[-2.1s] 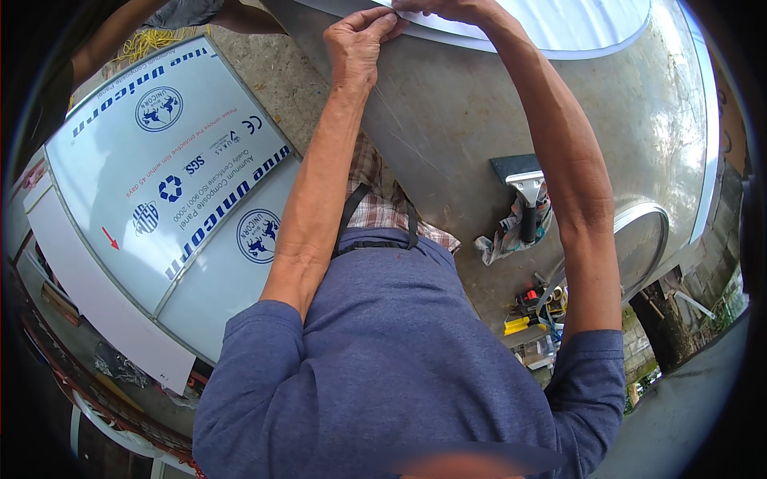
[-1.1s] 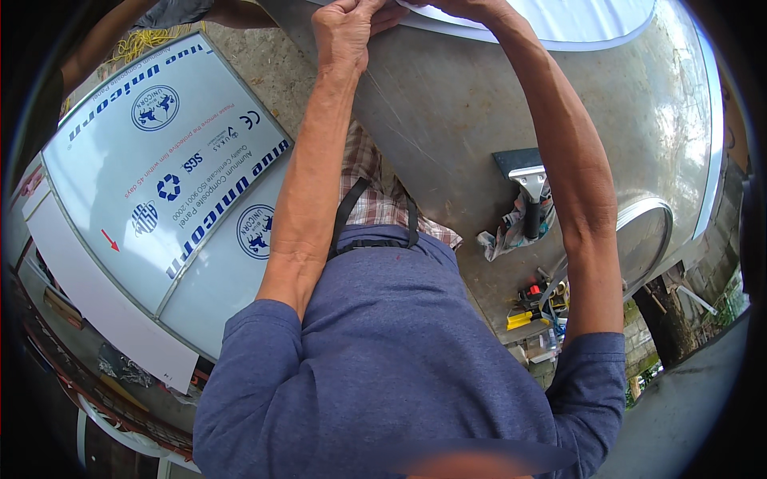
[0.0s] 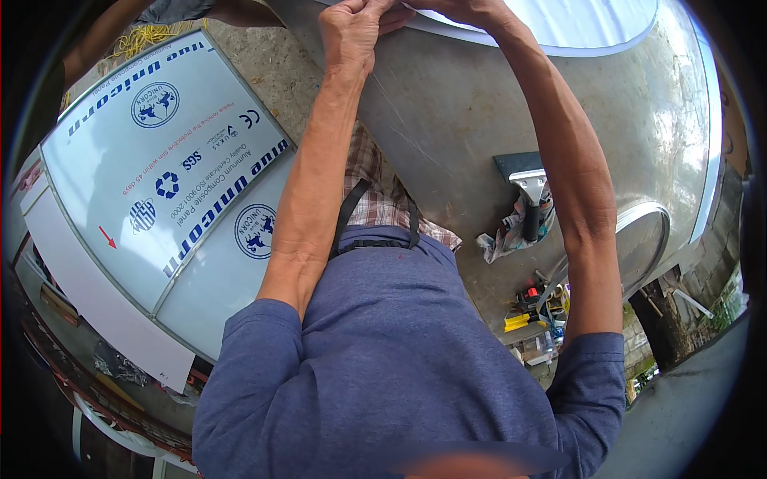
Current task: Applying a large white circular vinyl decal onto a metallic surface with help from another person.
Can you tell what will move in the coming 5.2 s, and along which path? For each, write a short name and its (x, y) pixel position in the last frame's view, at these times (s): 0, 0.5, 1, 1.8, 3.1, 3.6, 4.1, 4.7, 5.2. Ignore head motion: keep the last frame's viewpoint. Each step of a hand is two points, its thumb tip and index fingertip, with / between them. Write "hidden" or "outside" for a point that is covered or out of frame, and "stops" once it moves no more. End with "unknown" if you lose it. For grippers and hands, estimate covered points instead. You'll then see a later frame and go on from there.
white circular vinyl decal: (566, 17) (569, 18) (566, 17) (567, 15) (569, 19) (571, 24) outside outside outside

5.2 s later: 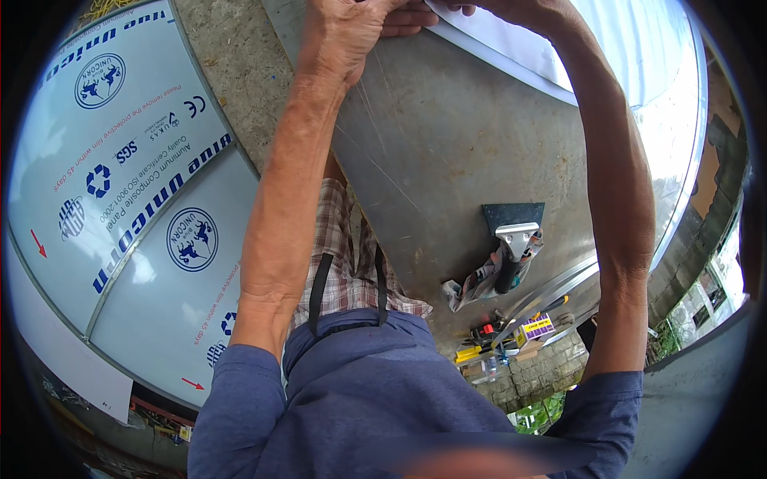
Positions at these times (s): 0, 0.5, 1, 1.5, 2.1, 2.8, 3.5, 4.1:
white circular vinyl decal: (611, 30) (608, 28) (609, 25) (606, 21) (614, 25) (608, 21) (606, 19) (603, 16)

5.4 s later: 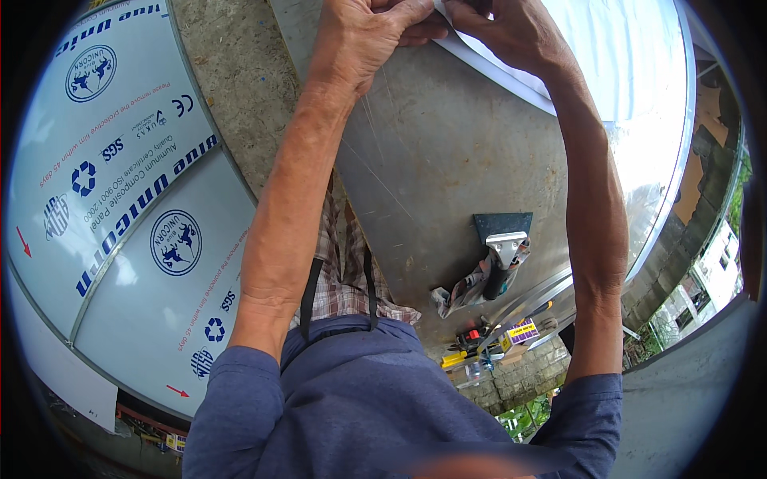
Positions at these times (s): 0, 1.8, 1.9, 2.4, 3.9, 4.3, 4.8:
left hand: outside/(430, 10) (438, 5)/(442, 16) (439, 5)/(443, 16) outside/(443, 13) outside/(439, 14) (442, 2)/(437, 14) (453, 3)/(442, 10)

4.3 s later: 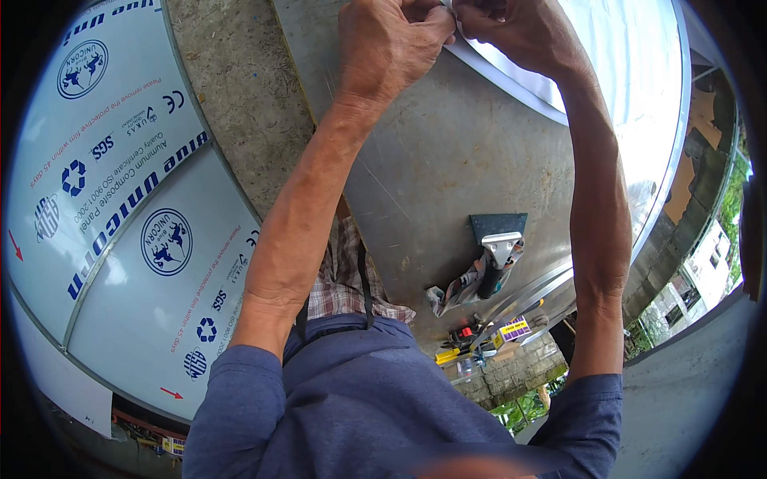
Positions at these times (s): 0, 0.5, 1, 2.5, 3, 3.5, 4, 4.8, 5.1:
white circular vinyl decal: (602, 34) (603, 34) (593, 23) (557, 2) outside outside stops
left hand: (448, 5)/(442, 17) (459, 6)/(447, 13) (430, 9)/(417, 23) (421, 14)/(401, 32) (333, 192)/(333, 181) (339, 208)/(338, 192) (348, 203)/(349, 189) (382, 177)/(374, 186) (396, 155)/(392, 159)
right hand: (464, 11)/(472, 10) (467, 7)/(468, 10) (454, 7)/(457, 12) (458, 10)/(457, 9) (487, 4)/(478, 2) (549, 119)/(550, 111) (488, 99)/(488, 86) (432, 92)/(432, 73) (449, 95)/(445, 78)

